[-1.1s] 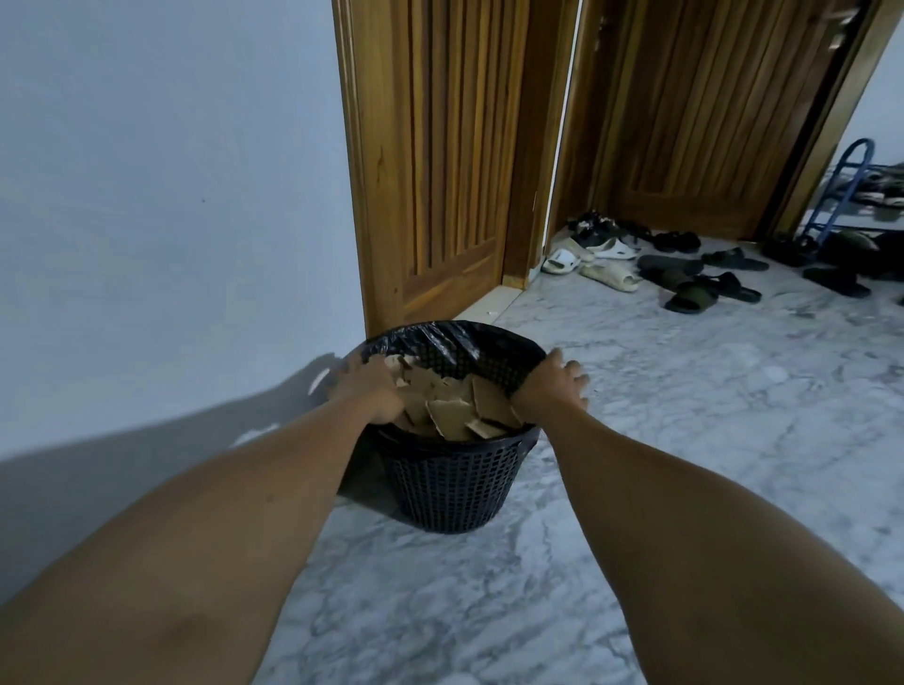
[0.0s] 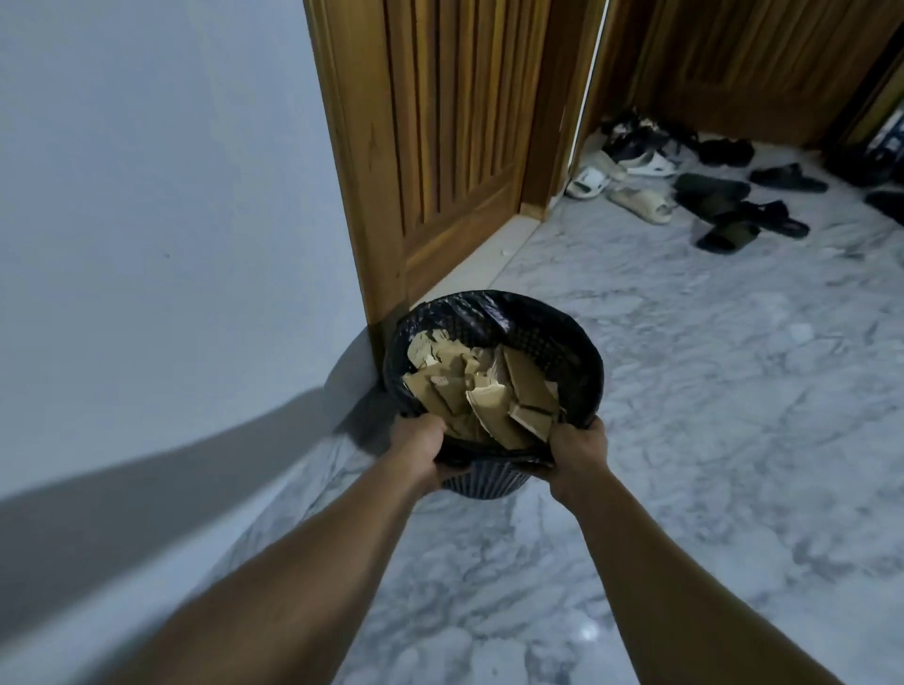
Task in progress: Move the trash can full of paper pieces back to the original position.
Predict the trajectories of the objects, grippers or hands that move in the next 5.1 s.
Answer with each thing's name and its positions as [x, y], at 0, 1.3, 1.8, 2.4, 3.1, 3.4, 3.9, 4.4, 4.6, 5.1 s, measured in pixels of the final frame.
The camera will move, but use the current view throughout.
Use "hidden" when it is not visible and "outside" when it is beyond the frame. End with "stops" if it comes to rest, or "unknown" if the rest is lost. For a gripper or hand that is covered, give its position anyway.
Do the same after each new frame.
black mesh trash can with paper pieces: [492, 391] hidden hidden outside outside outside outside outside outside outside

